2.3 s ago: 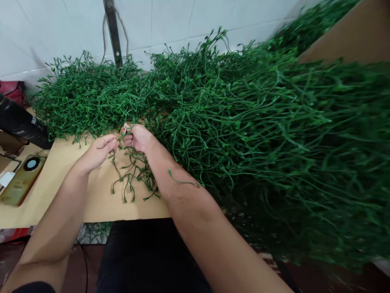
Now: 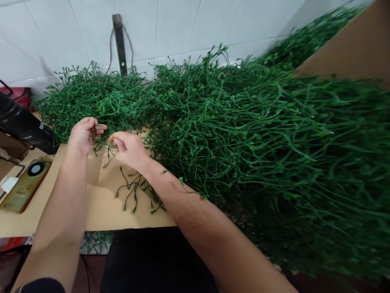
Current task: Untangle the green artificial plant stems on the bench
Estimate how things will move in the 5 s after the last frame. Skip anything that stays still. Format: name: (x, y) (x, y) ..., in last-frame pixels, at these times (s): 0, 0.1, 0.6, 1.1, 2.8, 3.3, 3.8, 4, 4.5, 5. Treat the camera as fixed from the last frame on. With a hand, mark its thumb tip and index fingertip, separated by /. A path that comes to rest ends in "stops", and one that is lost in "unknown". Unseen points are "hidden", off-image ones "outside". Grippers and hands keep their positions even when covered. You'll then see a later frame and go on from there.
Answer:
small tangled bunch of green plant stems: hidden hidden hidden hidden (117, 68) (115, 82) (113, 95) (112, 101) (100, 149) (94, 155)
left hand: (92, 120)/(93, 122) (80, 119)/(82, 121) (104, 125)/(102, 122) (120, 129)/(122, 118) (124, 124)/(107, 97) (119, 114)/(105, 95) (112, 132)/(108, 118) (109, 138)/(115, 136) (96, 125)/(108, 127) (88, 132)/(91, 134)
right hand: (117, 141)/(110, 143) (119, 137)/(112, 139) (125, 123)/(121, 121) (130, 128)/(127, 129) (135, 53)/(130, 54) unknown

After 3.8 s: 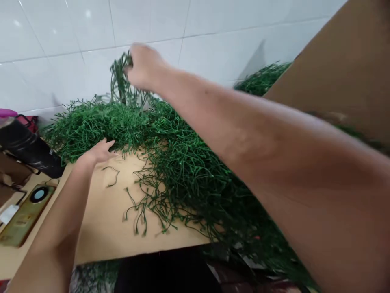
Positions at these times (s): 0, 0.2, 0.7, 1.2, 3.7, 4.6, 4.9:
small tangled bunch of green plant stems: (125, 126) (124, 130) (110, 172) (104, 177) (103, 174) (96, 170) (99, 173)
left hand: (119, 155)/(114, 142) (121, 161)/(123, 159) (108, 150)/(118, 151) (99, 155)/(101, 157) (93, 163)/(93, 159) unknown

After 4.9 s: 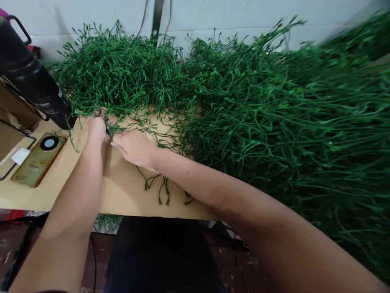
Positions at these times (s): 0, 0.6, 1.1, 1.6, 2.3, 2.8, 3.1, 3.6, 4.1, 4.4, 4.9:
small tangled bunch of green plant stems: (112, 129) (113, 130) (115, 129) (117, 132) (113, 138) (130, 140) (129, 141) (125, 138) (125, 142) (126, 143) (130, 141)
left hand: (107, 112)/(105, 111) (94, 116)/(93, 113) (97, 116)/(96, 109) (98, 112)/(98, 126) (100, 96)/(96, 85) (162, 119)/(156, 124) (156, 122)/(154, 129) (145, 117)/(145, 124) (154, 120)/(153, 127) (156, 123)/(151, 131) (160, 121)/(154, 125)
right hand: (113, 140)/(117, 144) (171, 135)/(180, 144) (200, 107)/(194, 131) (180, 112)/(178, 128) (178, 115)/(179, 127) (175, 117)/(176, 127) (177, 118)/(182, 132) (209, 125)/(216, 147) (314, 79)/(341, 50) (163, 124)/(164, 124) (167, 121)/(171, 125)

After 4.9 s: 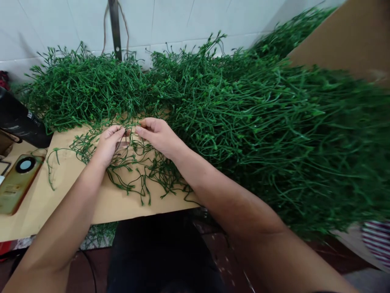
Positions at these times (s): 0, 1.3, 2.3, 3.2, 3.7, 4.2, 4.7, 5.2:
small tangled bunch of green plant stems: (105, 151) (82, 152) stops
left hand: (128, 130)/(125, 134) (128, 133)/(123, 127) (133, 132)/(131, 135) (127, 132)/(131, 132) (136, 136)/(135, 136) (131, 137)/(130, 145) (132, 136)/(132, 144) (145, 142)/(142, 151)
right hand: (133, 129)/(137, 132) (180, 108)/(173, 120) (133, 126)/(140, 126) (135, 132)/(141, 136) (141, 118)/(146, 124) (135, 123)/(147, 129) (139, 128)/(148, 134) (145, 112)/(153, 118)

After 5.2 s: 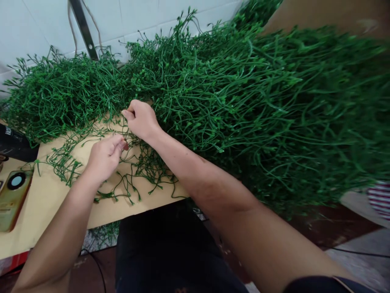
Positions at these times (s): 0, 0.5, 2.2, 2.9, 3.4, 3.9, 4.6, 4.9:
small tangled bunch of green plant stems: (66, 160) (66, 160) (66, 160) (66, 160) (66, 160) (66, 160) (66, 160) (59, 186)
green artificial plant stem: (124, 126) (122, 131) (82, 146) (135, 142) (151, 115) hidden hidden hidden
left hand: (124, 143)/(125, 152) (113, 134)/(114, 143) (80, 118)/(87, 135) (132, 139)/(130, 155) (166, 133)/(152, 157) unknown
right hand: (123, 113)/(130, 117) (115, 112)/(124, 117) (103, 127)/(119, 137) (129, 124)/(144, 130) (155, 86)/(174, 98) (146, 193)/(157, 200) (105, 280)/(98, 280) (95, 290)/(92, 288)

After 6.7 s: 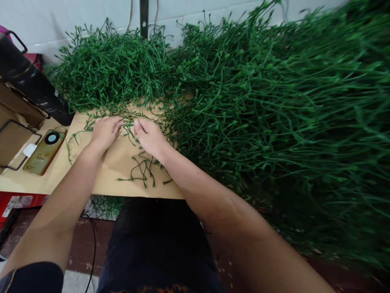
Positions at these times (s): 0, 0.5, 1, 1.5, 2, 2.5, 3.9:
small tangled bunch of green plant stems: (119, 124) (107, 120) (116, 117) (116, 117) (101, 120) (107, 117) (90, 119)
green artificial plant stem: (130, 130) (102, 161) hidden hidden hidden hidden hidden
green artificial plant stem: hidden hidden hidden (131, 122) (121, 145) hidden hidden
left hand: (121, 123)/(121, 129) (115, 119)/(114, 124) (119, 114)/(119, 123) (119, 116)/(118, 126) (108, 113)/(107, 122) (115, 111)/(115, 120) (70, 88)/(81, 105)
right hand: (133, 122)/(137, 134) (115, 160)/(119, 170) (204, 88)/(207, 70) (133, 120)/(136, 128) (131, 125)/(135, 138) (193, 77)/(205, 56) unknown

